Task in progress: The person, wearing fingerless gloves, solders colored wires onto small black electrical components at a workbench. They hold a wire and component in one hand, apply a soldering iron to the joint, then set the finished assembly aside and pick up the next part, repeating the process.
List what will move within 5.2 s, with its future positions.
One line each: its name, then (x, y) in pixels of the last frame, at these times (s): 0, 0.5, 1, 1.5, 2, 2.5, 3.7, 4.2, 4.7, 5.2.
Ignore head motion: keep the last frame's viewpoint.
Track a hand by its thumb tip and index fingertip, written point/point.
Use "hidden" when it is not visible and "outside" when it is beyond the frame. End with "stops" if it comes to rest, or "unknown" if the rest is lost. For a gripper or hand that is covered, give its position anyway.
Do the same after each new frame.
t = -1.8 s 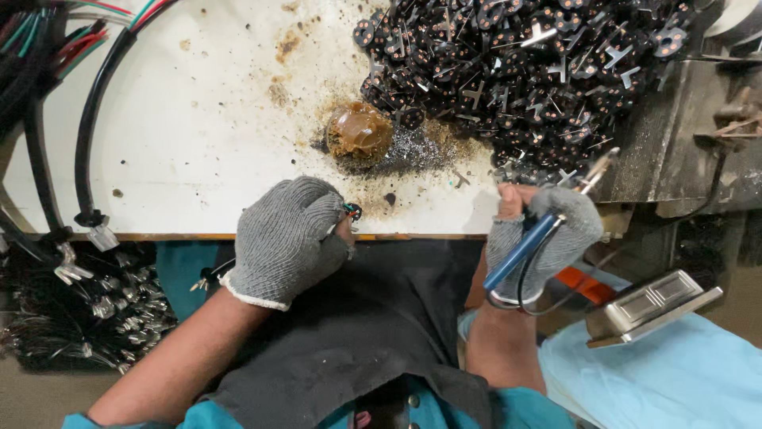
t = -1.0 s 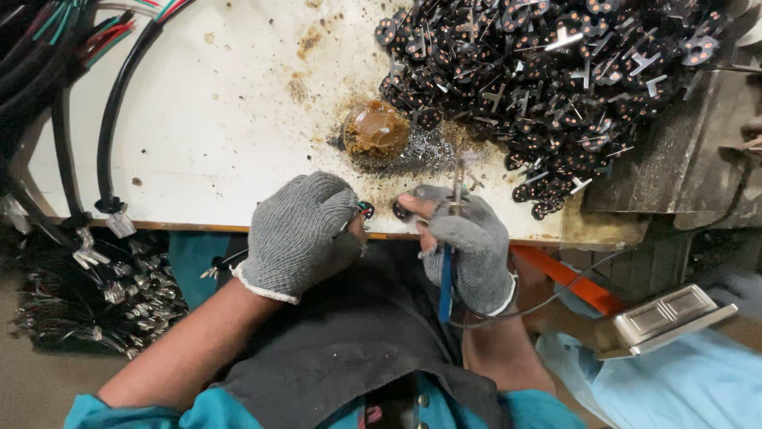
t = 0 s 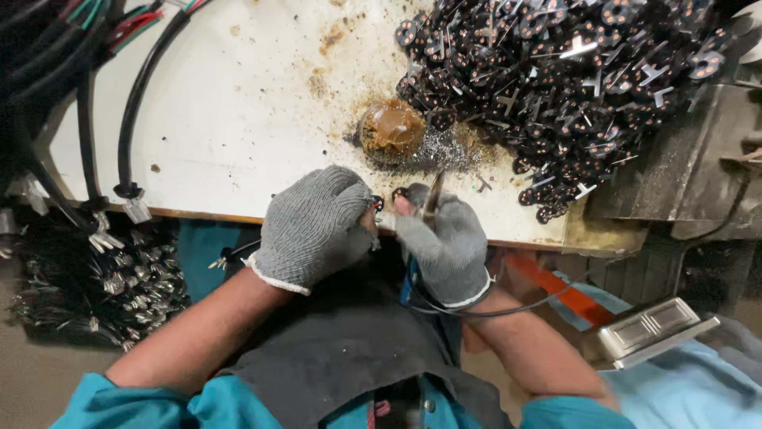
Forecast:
blue-handled soldering iron: (419, 242) (455, 236) (444, 239) (449, 251) (437, 235) (432, 241) (481, 272) (454, 274) (456, 279) (476, 281)
black cable with round component attached: (363, 207) (368, 206) (299, 231) (349, 239) hidden hidden hidden hidden hidden hidden
black cable with colored wires: (132, 101) (132, 101) (132, 101) (132, 101) (132, 101) (132, 101) (354, 275) stops
left hand: (367, 213)/(360, 207) (374, 213)/(365, 205) (327, 248)/(316, 211) (374, 249)/(372, 211) (467, 45)/outside (323, 197)/(326, 182) (332, 284)/(334, 266) (379, 279)/(385, 249) (373, 277)/(365, 268) (367, 274)/(364, 264)
right hand: (395, 223)/(396, 208) (393, 224)/(402, 211) (382, 250)/(400, 207) (399, 231)/(420, 224) (414, 213)/(413, 194) (398, 211)/(407, 210) (412, 259)/(471, 233) (384, 269)/(398, 254) (389, 291)/(428, 245) (400, 261)/(442, 242)

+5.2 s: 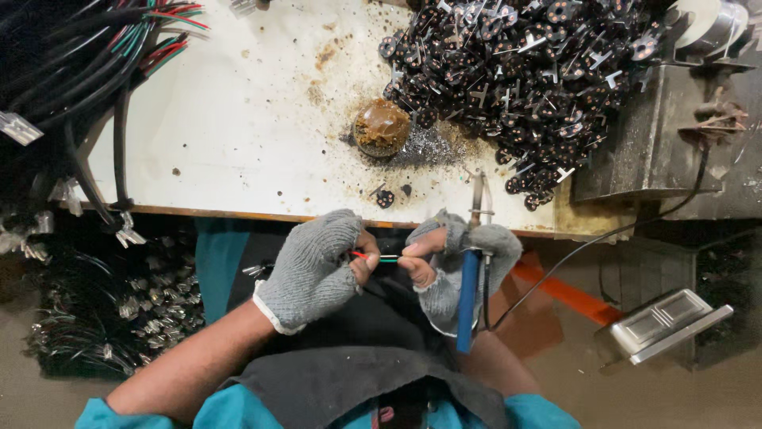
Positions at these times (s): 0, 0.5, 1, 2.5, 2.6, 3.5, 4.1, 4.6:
blue-handled soldering iron: (470, 265) (454, 257) (448, 252) (419, 229) (420, 230) (438, 267) (436, 267) (425, 279)
black cable with colored wires: (355, 255) (357, 246) (356, 257) (331, 184) (346, 206) (360, 209) stops
left hand: (368, 265)/(365, 256) (376, 259)/(366, 249) (379, 255)/(368, 249) (350, 189)/(340, 184) (358, 214)/(354, 206) (370, 217)/(365, 210) stops
right hand: (399, 252)/(436, 231) (393, 252)/(436, 226) (391, 249)/(407, 237) (377, 214)/(391, 192) (377, 223)/(396, 198) (410, 251)/(411, 234) (410, 254)/(413, 237) (402, 264)/(402, 246)

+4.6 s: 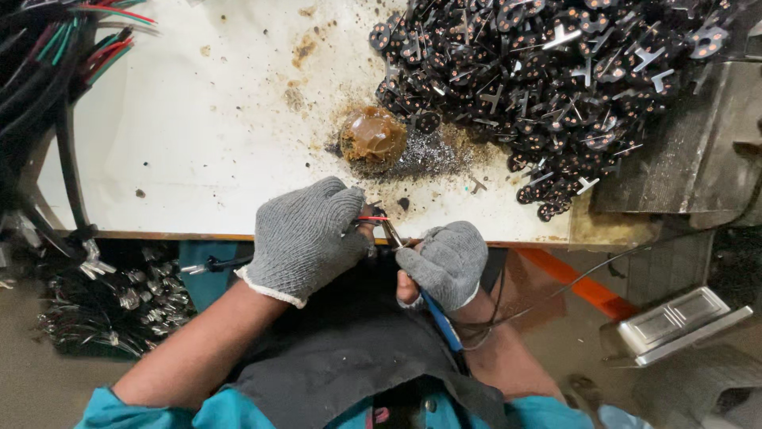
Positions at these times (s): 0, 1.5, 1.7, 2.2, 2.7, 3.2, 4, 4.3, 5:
blue-handled soldering iron: (424, 290) (426, 290) (433, 286) (462, 241) (437, 227) (447, 229) (454, 245) (453, 244) (450, 240)
small round black component: (375, 213) (377, 211) (377, 210) (376, 209) (374, 208) (375, 204) (377, 197) (381, 206) (364, 193)
left hand: (366, 230)/(359, 219) (367, 228)/(358, 218) (366, 226)/(356, 215) (366, 221)/(355, 214) (365, 225)/(353, 213) (368, 234)/(361, 210) (372, 226)/(367, 221) (378, 237)/(375, 233) (378, 241)/(364, 232)
right hand: (400, 271)/(400, 255) (401, 270)/(400, 255) (408, 268)/(411, 253) (437, 242)/(453, 195) (393, 224)/(413, 202) (386, 214)/(401, 213) (382, 240)/(396, 226) (392, 236)/(417, 223) (390, 234)/(444, 211)

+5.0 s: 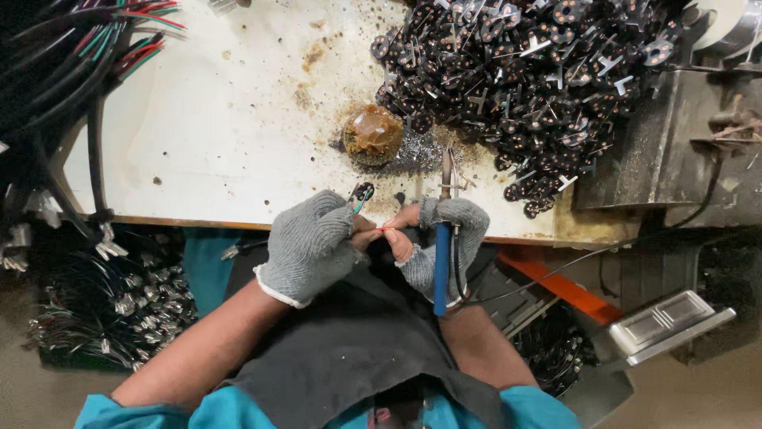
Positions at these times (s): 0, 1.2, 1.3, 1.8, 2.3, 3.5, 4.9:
blue-handled soldering iron: (443, 236) (446, 225) (444, 223) (435, 244) (411, 241) (420, 263) (420, 281)
black cable with colored wires: (355, 224) (316, 138) (316, 138) (334, 232) (345, 240) (349, 217) (352, 217)
small round black component: (363, 192) (330, 106) (328, 106) (372, 214) (373, 226) (367, 209) (369, 208)
left hand: (376, 238)/(363, 229) (342, 146)/(326, 139) (342, 144)/(327, 139) (360, 248)/(346, 244) (357, 260)/(346, 249) (358, 215)/(348, 210) (363, 216)/(351, 214)
right hand: (387, 231)/(438, 209) (394, 210)/(438, 201) (395, 209)/(437, 199) (375, 236)/(395, 202) (379, 229)/(371, 216) (387, 262)/(397, 224) (393, 263)/(394, 247)

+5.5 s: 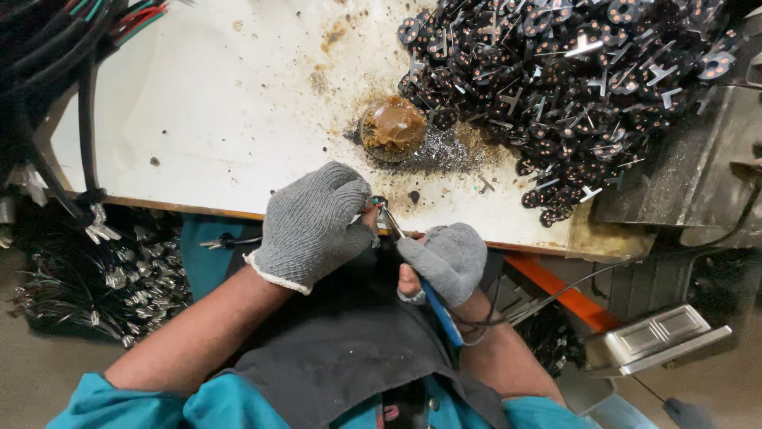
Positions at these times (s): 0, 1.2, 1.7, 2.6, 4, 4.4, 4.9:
blue-handled soldering iron: (424, 281) (548, 214) (438, 230) (438, 226) (441, 230) (435, 234) (432, 237)
black cable with colored wires: (43, 167) (43, 167) (43, 167) (43, 167) (43, 167) (43, 167) (48, 133)
small round black component: hidden (539, 184) (404, 203) (411, 185) (410, 183) (397, 197) (391, 197)
left hand: (372, 212)/(361, 209) (373, 210)/(361, 205) (371, 213)/(360, 207) (373, 208)/(364, 202) (482, 51)/outside (353, 243)/(351, 230) (89, 155)/(18, 157)
right hand: (400, 260)/(401, 244) (522, 182)/(558, 176) (408, 203)/(424, 189) (405, 198)/(413, 195) (423, 193)/(428, 181) (393, 207)/(407, 185) (386, 210)/(404, 189)

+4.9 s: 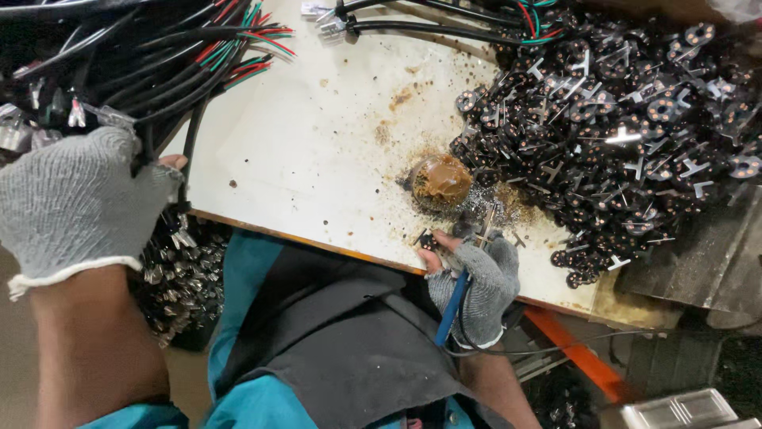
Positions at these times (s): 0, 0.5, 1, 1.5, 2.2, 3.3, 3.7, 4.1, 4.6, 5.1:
blue-handled soldering iron: (462, 284) (461, 281) (494, 328) (521, 311) (456, 280) (491, 320) (485, 323) (446, 338) (484, 325) (481, 328)
black cable with colored wires: (148, 149) (262, 219) (370, 301) (383, 282) hidden (211, 132) stops
black cable with colored wires: (193, 133) (193, 133) (193, 133) (193, 133) (209, 130) (397, 285) (383, 278) (353, 278) (371, 285) (389, 285)
left hand: (174, 171)/(120, 166) (271, 236)/(256, 224) (348, 327)/(354, 293) (360, 303)/(360, 280) (222, 167)/(189, 154) (412, 301)/(407, 291) (397, 295)/(394, 283) (379, 292)/(385, 273) (398, 300)/(387, 286) (408, 303)/(408, 292)
right hand: (420, 252)/(441, 235) (415, 252)/(447, 237) (429, 304)/(429, 298) (462, 283)/(521, 282) (428, 252)/(444, 260) (433, 293)/(436, 281) (421, 292)/(432, 289) (405, 295)/(421, 319) (418, 310)/(432, 295) (419, 297)/(425, 292)

